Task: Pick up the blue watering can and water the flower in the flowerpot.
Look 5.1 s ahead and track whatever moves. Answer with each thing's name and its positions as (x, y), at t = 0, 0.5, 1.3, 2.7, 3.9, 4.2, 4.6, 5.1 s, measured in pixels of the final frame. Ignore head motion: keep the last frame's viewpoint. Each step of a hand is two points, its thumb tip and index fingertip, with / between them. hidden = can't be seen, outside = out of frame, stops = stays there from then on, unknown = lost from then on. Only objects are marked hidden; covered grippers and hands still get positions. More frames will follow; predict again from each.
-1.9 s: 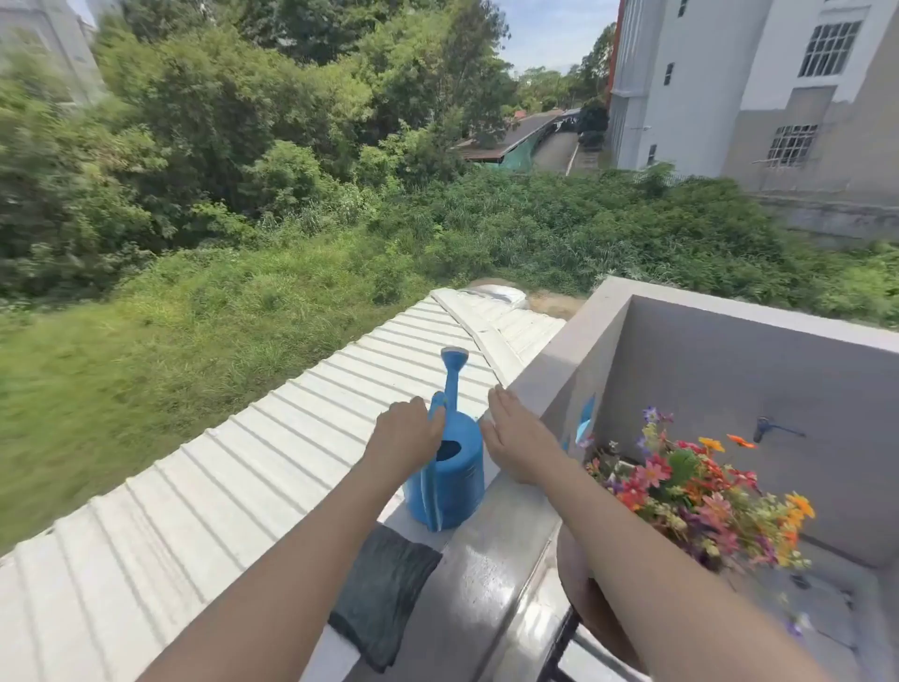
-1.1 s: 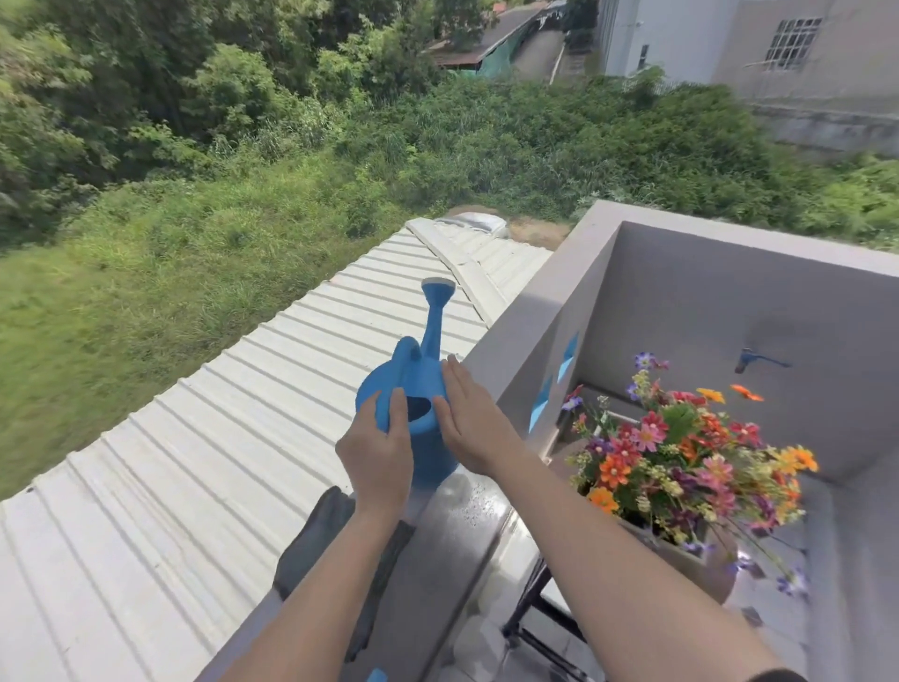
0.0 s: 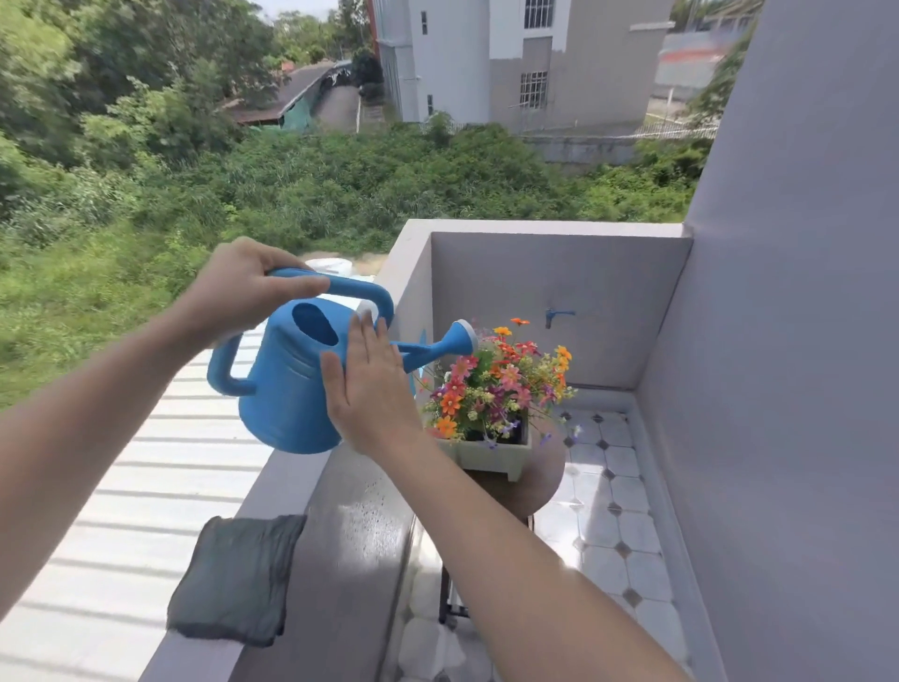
blue watering can: (302, 373) (259, 358) (291, 317) (341, 267) (309, 288) (324, 317) (323, 309) (301, 304)
left hand: (328, 279)/(322, 288) (353, 272)/(341, 274) (393, 233)/(378, 237) (434, 188)/(412, 196) (398, 210)/(376, 220) (416, 238)/(388, 247) (409, 231)/(376, 245) (415, 240)/(389, 248)
right hand: (328, 353)/(357, 317) (307, 346)/(346, 318) (336, 302)/(373, 284) (384, 248)/(408, 242) (355, 267)/(377, 260) (371, 303)/(390, 286) (370, 302)/(388, 271) (353, 306)/(386, 284)

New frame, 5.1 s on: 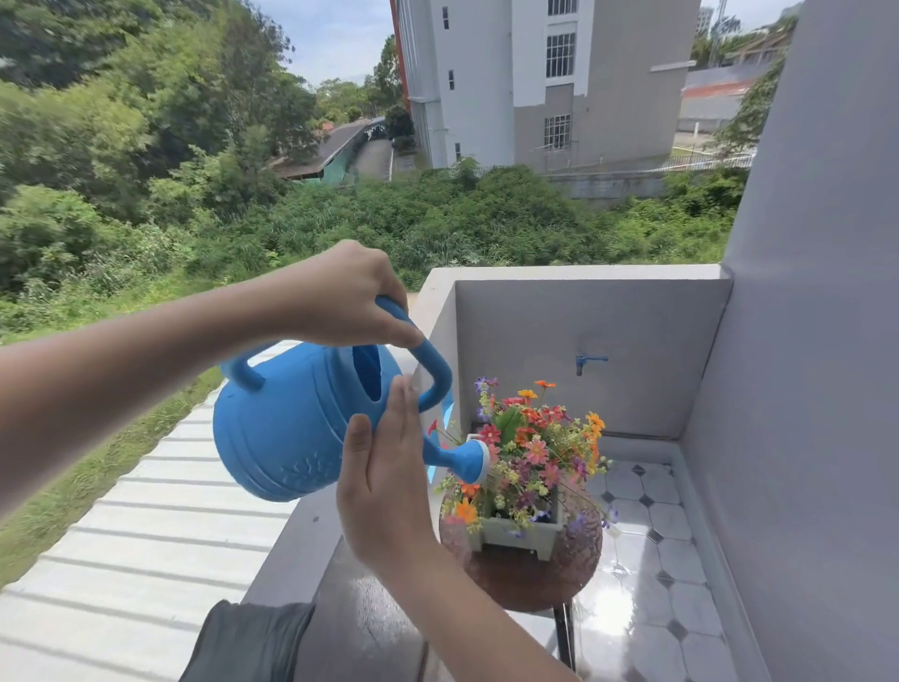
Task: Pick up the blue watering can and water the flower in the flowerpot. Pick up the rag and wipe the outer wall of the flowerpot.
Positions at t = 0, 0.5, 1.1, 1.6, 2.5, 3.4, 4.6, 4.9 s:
blue watering can: (299, 418) (263, 438) (267, 405) (317, 368) (357, 399) (293, 493) (319, 497) (319, 497)
dark gray rag: (250, 647) (250, 647) (250, 647) (250, 647) (250, 647) (250, 647) outside (271, 671)
left hand: (425, 332)/(398, 339) (411, 353)/(384, 357) (411, 327)/(376, 335) (444, 287)/(412, 295) (423, 307)/(397, 320) (252, 460)/(267, 478) (264, 621)/(248, 650) (272, 611)/(252, 616)
right hand: (357, 410)/(397, 371) (331, 436)/(375, 387) (333, 401)/(375, 363) (378, 360)/(412, 328) (389, 376)/(406, 348) (303, 470)/(304, 436) (305, 627)/(335, 609) (311, 612)/(323, 607)

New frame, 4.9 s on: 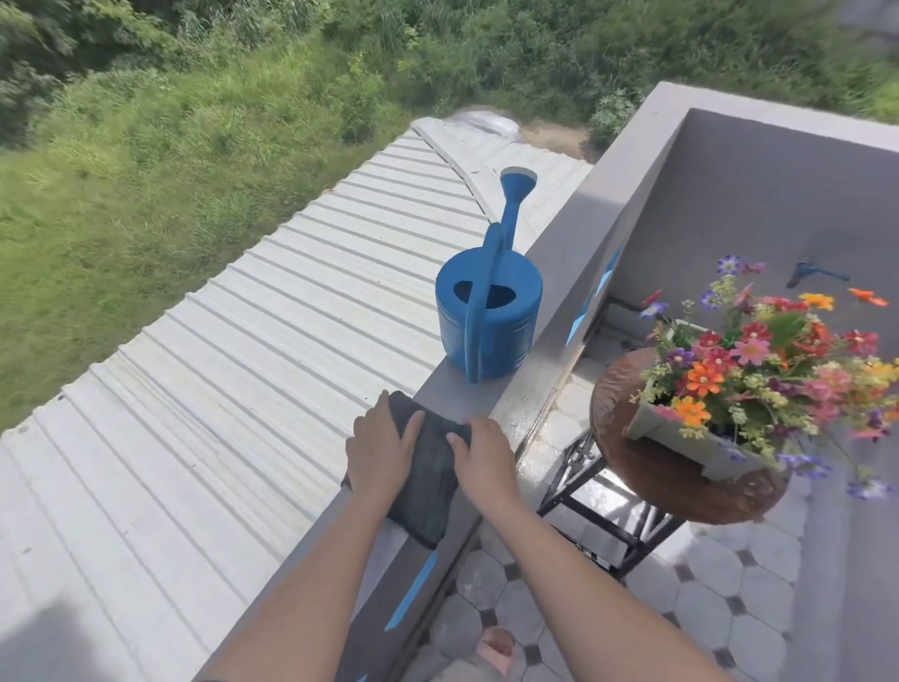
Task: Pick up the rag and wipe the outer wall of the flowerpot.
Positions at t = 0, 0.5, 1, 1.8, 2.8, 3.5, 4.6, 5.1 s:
dark gray rag: (424, 467) (563, 490) (679, 566) (649, 455) (697, 386) (722, 416) (707, 395) (748, 352)
pale green flowerpot with colorful flowers: (733, 404) (733, 404) (733, 404) (687, 406) (724, 374) (725, 361) stops
left hand: (418, 411)/(397, 406) (539, 432)/(533, 422) (635, 527)/(641, 510) (607, 412)/(608, 408) (655, 391)/(675, 359) (699, 421)/(714, 412) (643, 401)/(667, 388) (700, 350)/(729, 344)
right hand: (455, 427)/(463, 426) (616, 409)/(614, 412) (700, 501)/(705, 480) (729, 458)/(725, 460) (758, 386)/(788, 411) (761, 376)/(794, 401) (757, 362)/(788, 385) (754, 362)/(785, 385)

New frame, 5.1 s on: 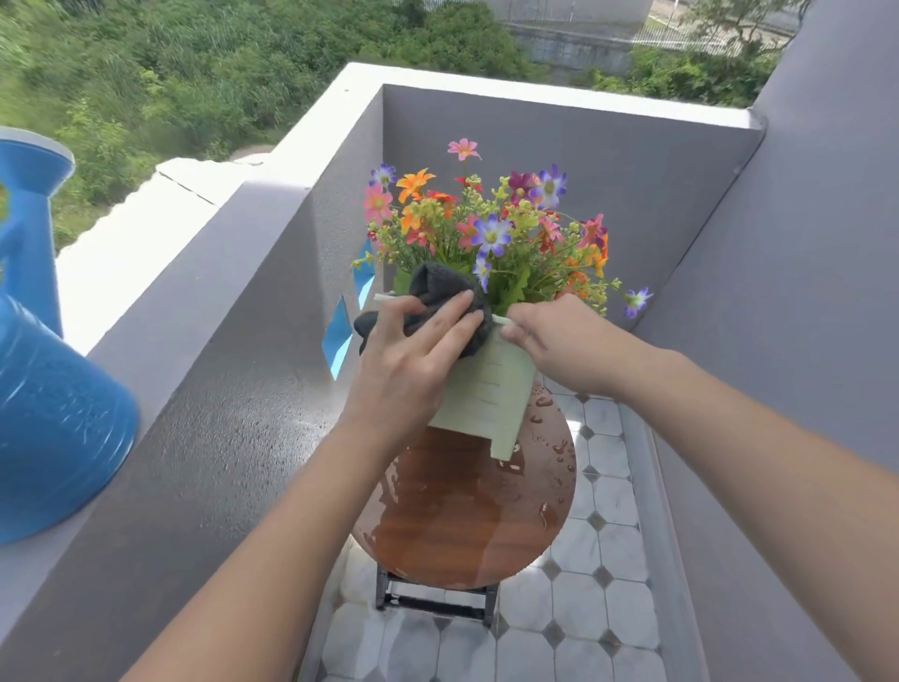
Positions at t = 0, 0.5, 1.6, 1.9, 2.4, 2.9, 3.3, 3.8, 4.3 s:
dark gray rag: (433, 305) (390, 336) (373, 377) (367, 396) (389, 405) (429, 360) (435, 345) (413, 392) (428, 478)
pale green flowerpot with colorful flowers: (471, 321) (467, 329) (462, 349) (464, 357) (455, 359) (474, 375) (474, 365) (486, 367) (488, 364)
left hand: (424, 325)/(462, 307) (380, 378)/(410, 340) (372, 309)/(392, 328) (394, 336)/(377, 346) (394, 319)/(362, 340) (420, 346)/(404, 303) (430, 337)/(421, 304) (407, 392)/(403, 395) (441, 500)/(469, 480)
right hand: (499, 320)/(535, 338) (499, 326)/(534, 348) (509, 356)/(541, 376) (513, 360)/(538, 378) (445, 367)/(468, 353) (512, 373)/(517, 408) (522, 373)/(534, 406) (543, 375)/(555, 409) (542, 364)/(555, 400)

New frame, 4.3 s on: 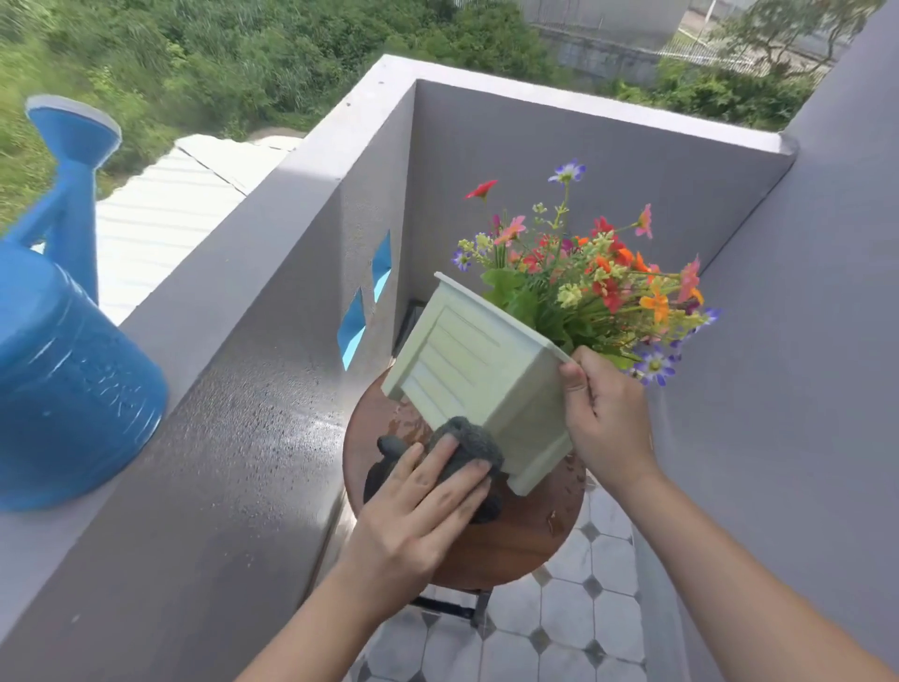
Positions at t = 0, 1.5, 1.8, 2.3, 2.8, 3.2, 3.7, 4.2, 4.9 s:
dark gray rag: (447, 460) (399, 384) (417, 403) (458, 426) (518, 355) (508, 364) (451, 396) (458, 362) (523, 446)
pale green flowerpot with colorful flowers: (517, 352) (518, 366) (526, 375) (541, 365) (581, 364) (598, 368) (581, 378) (583, 382) (574, 375)
left hand: (460, 481)/(487, 465) (456, 297)/(439, 320) (453, 310)/(425, 324) (463, 310)/(435, 345) (518, 322)/(522, 319) (520, 311)/(518, 331) (439, 355)/(436, 372) (455, 330)/(457, 364) (518, 467)/(533, 429)
right hand: (573, 354)/(580, 393) (590, 382)/(575, 400) (624, 402)/(620, 387) (514, 374)/(525, 350) (617, 359)/(604, 400) (665, 376)/(635, 409) (654, 392)/(629, 433) (646, 400)/(623, 436) (640, 381)/(629, 424)

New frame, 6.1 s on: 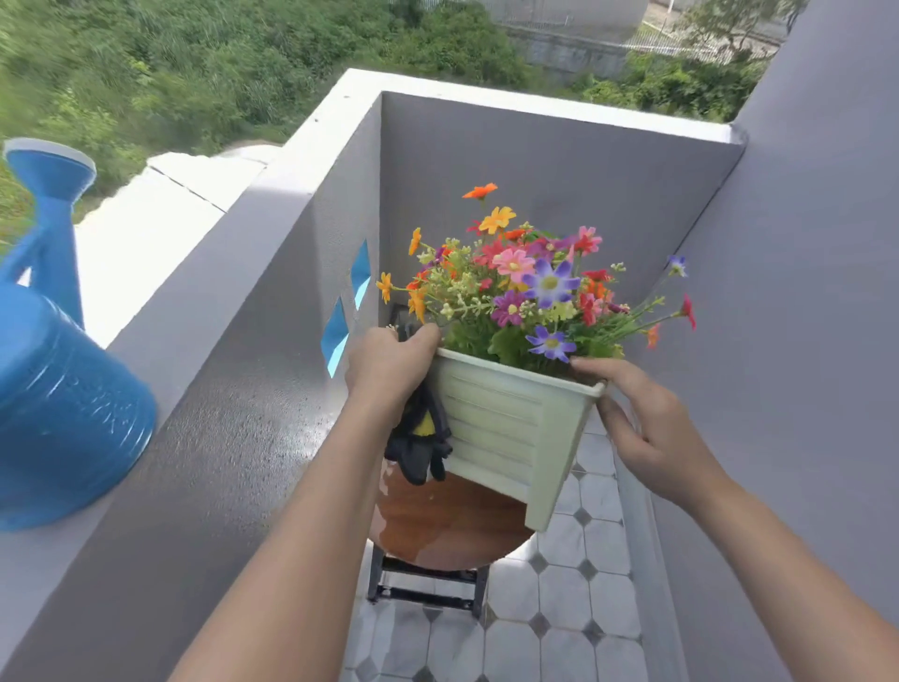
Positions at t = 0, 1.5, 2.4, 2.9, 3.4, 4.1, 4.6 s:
dark gray rag: (420, 426) (504, 359) (523, 366) (457, 399) (399, 427) (400, 290) (551, 187)
pale green flowerpot with colorful flowers: (508, 384) (599, 358) (577, 357) (565, 372) (525, 400) (548, 243) (757, 153)
left hand: (435, 329)/(411, 358) (507, 324)/(502, 323) (524, 385)/(511, 342) (454, 338)/(450, 360) (446, 364)/(441, 364) (452, 238)/(435, 237) outside/(652, 84)
right hand: (598, 398)/(567, 363) (658, 353)/(648, 389) (627, 351)/(628, 384) (613, 371)/(612, 408) (604, 381)/(590, 397) (573, 321)/(609, 299) (724, 275)/(750, 257)

